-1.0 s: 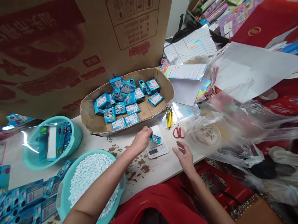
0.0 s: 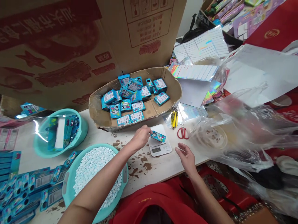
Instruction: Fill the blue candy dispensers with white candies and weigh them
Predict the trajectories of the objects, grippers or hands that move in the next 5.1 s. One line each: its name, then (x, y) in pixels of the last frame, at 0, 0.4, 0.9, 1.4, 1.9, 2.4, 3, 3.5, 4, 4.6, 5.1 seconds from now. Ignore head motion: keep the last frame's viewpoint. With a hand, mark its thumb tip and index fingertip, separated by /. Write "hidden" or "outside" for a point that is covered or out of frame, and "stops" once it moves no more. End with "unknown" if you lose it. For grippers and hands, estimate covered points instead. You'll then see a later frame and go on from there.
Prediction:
blue candy dispenser: (158, 136) (158, 136) (158, 136) (158, 136) (133, 152) (114, 164) (132, 151) (159, 138) (159, 136) (159, 136) (114, 161)
left hand: (148, 134)/(152, 135) (152, 132)/(157, 133) (125, 142)/(125, 142) (109, 154)/(111, 154) (94, 154)/(109, 147) (95, 161)/(97, 160) (85, 168)/(85, 169) (88, 167)/(87, 164) (88, 167)/(88, 165) (90, 169)/(90, 165) (89, 179)/(92, 175)
right hand: (176, 148)/(178, 144) (179, 148)/(180, 145) (177, 148)/(178, 145) (163, 147)/(170, 138) (128, 158)/(128, 150) (108, 171)/(110, 163) (127, 160)/(132, 148) (156, 142)/(160, 134) (173, 149)/(175, 145) (164, 149)/(171, 140) (113, 169)/(117, 158)

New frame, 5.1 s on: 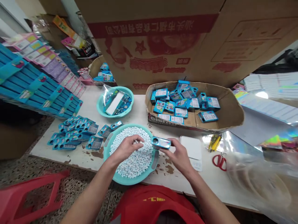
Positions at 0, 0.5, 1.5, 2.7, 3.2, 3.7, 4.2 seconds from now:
blue candy dispenser: (161, 143) (145, 145) (83, 155) (83, 147) stops
blue candy dispenser: (159, 106) (159, 106) (162, 108) (153, 146) (139, 149) stops
left hand: (143, 144)/(144, 143) (134, 141)/(138, 140) (84, 157)/(78, 156) (130, 141)/(131, 141) (119, 136)/(120, 138) (119, 133)/(121, 137) (117, 130)/(122, 136)
right hand: (163, 148)/(166, 142) (143, 149)/(146, 143) (156, 103)/(163, 101) (145, 139)/(147, 135) (133, 155)/(131, 148) (132, 155)/(131, 146) (132, 152)/(131, 143)

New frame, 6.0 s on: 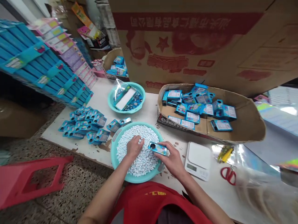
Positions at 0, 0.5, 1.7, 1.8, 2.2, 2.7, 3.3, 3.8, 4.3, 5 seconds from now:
blue candy dispenser: (158, 149) (145, 151) (146, 148) (146, 151) (149, 148) (163, 146) (203, 153) stops
blue candy dispenser: (221, 126) (221, 126) (221, 126) (221, 126) (221, 126) (221, 126) (221, 126) (223, 126) (233, 132) (147, 148)
left hand: (143, 139)/(142, 140) (131, 133)/(131, 137) (134, 129)/(135, 133) (134, 128)/(135, 134) (145, 130)/(144, 134) (138, 131)/(138, 132) (143, 141)/(139, 136) (140, 137)/(139, 135) (132, 133)/(135, 134) (134, 131)/(134, 132)
right hand: (156, 152)/(158, 145) (142, 155)/(142, 148) (143, 152)/(142, 144) (144, 153)/(143, 144) (145, 151)/(145, 144) (164, 150)/(167, 142) (226, 135)/(234, 130) (216, 122)/(220, 122) (234, 128)/(233, 126) (144, 153)/(146, 146)

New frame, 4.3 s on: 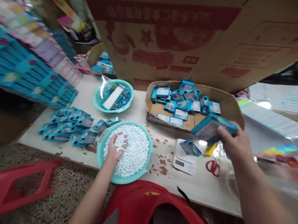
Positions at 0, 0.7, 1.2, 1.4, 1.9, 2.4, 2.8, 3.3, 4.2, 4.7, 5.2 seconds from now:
blue candy dispenser: (213, 128) (131, 149) (132, 147) (132, 146) (132, 145) (140, 149) (144, 150) (141, 147) (129, 149) (129, 149) (130, 146)
left hand: (118, 133)/(121, 134) (115, 132)/(116, 133) (119, 131)/(119, 132) (120, 132)/(121, 133) (119, 131)/(120, 132) (127, 139)/(127, 139) (135, 138)/(130, 131) (128, 139)/(127, 139) (116, 131)/(115, 134) (119, 129)/(117, 131) (116, 130)/(117, 135)
right hand: (213, 125)/(213, 123) (128, 154)/(130, 147) (129, 152)/(131, 145) (129, 150)/(132, 143) (129, 148)/(130, 142) (138, 154)/(141, 146) (143, 154)/(146, 147) (139, 149)/(142, 143) (127, 152)/(128, 145) stops

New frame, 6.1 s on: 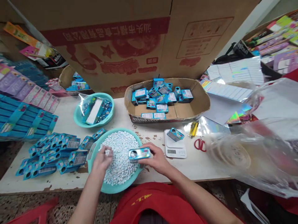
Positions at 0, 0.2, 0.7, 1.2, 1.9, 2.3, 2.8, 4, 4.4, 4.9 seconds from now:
blue candy dispenser: (140, 154) (169, 157) (187, 161) (194, 161) (190, 164) (187, 164) (192, 162) (195, 161) stops
left hand: (106, 144)/(106, 147) (127, 144)/(124, 147) (173, 129)/(174, 131) (175, 128)/(179, 129) (128, 148)/(126, 146) (114, 144)/(113, 145) (174, 129)/(173, 130) (173, 128)/(169, 130) (179, 132)/(177, 129) (174, 122)/(171, 124)
right hand: (137, 162)/(140, 150) (168, 160)/(169, 153) (188, 161)/(189, 157) (196, 160)/(196, 157) (191, 163)/(193, 160) (187, 163)/(189, 159) (193, 162)/(195, 159) (196, 160)/(198, 157) (198, 160)/(200, 158) (198, 159)/(200, 157)

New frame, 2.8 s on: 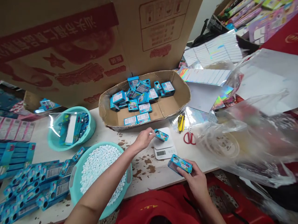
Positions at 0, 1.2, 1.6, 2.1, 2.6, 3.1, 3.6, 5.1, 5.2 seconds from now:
blue candy dispenser: (180, 165) (183, 163) (184, 162) (185, 163) (184, 163) (184, 163) (185, 162) (165, 139) (165, 139)
left hand: (155, 134)/(154, 136) (153, 134)/(150, 136) (161, 136)/(160, 132) (153, 127)/(151, 129) (161, 132)/(157, 133) (151, 132)/(150, 132) (158, 133)/(156, 136) (76, 158)/(78, 165) (102, 149)/(103, 157)
right hand: (179, 167)/(182, 161) (182, 164)/(185, 159) (184, 163)/(187, 159) (184, 163)/(188, 158) (183, 163)/(186, 159) (183, 162)/(186, 158) (183, 162)/(187, 158) (173, 152)/(178, 147) (170, 151)/(176, 144)

